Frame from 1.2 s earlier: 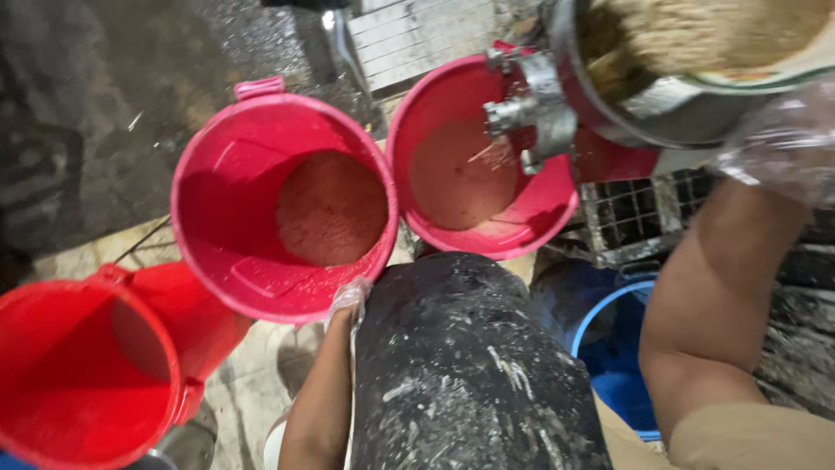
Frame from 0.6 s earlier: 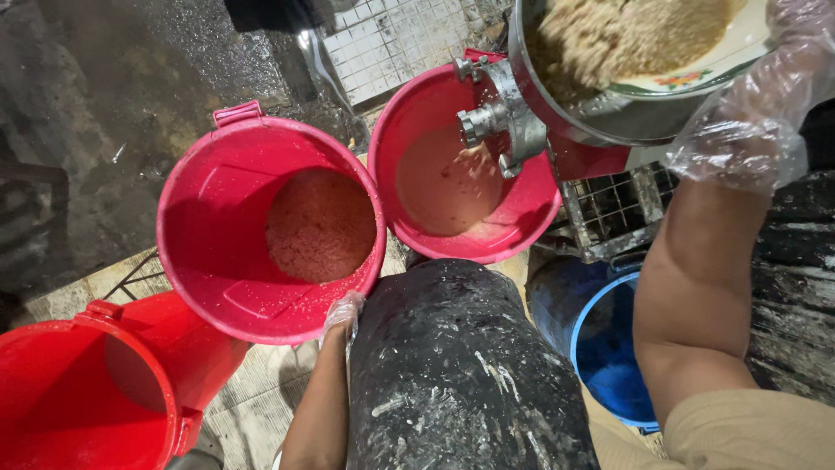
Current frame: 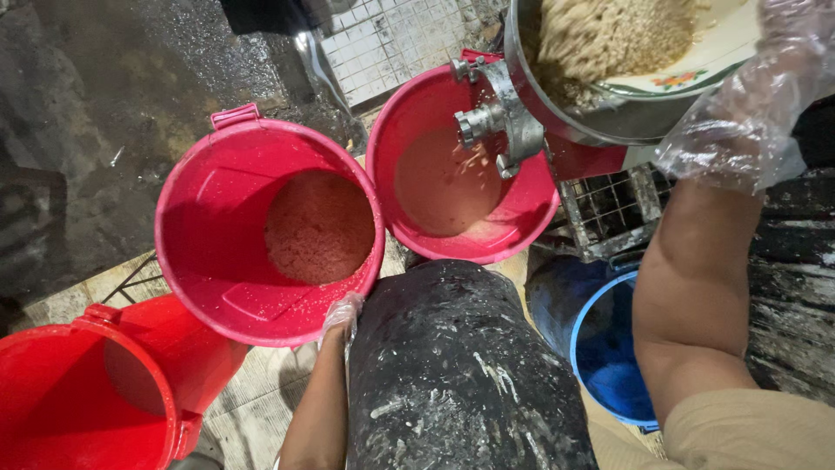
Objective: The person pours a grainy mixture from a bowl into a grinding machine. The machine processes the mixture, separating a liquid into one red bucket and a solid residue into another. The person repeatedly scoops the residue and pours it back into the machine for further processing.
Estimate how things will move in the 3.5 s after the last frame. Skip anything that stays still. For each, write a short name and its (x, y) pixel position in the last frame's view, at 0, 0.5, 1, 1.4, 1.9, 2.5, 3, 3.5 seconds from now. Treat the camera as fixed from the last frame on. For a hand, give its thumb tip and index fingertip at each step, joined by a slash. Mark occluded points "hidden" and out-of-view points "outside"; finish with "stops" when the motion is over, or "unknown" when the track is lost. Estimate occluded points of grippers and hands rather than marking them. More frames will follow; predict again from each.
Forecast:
white bowl with floral pattern: (663, 31) (663, 30) (421, 128) (247, 199) (110, 333) (205, 348) (151, 335) (340, 213)
left hand: (356, 294)/(355, 306) (356, 290)/(353, 297) (327, 331)/(332, 331) (280, 409)/(293, 408) (195, 427)/(195, 440) (262, 407)/(243, 420) (270, 403)/(234, 424) (234, 429)/(198, 447)
right hand: (802, 23)/outside (804, 24)/outside (586, 30)/outside (291, 190)/(265, 179) (142, 323)/(134, 293) (213, 338)/(216, 338) (176, 300)/(181, 308) (371, 215)/(370, 182)

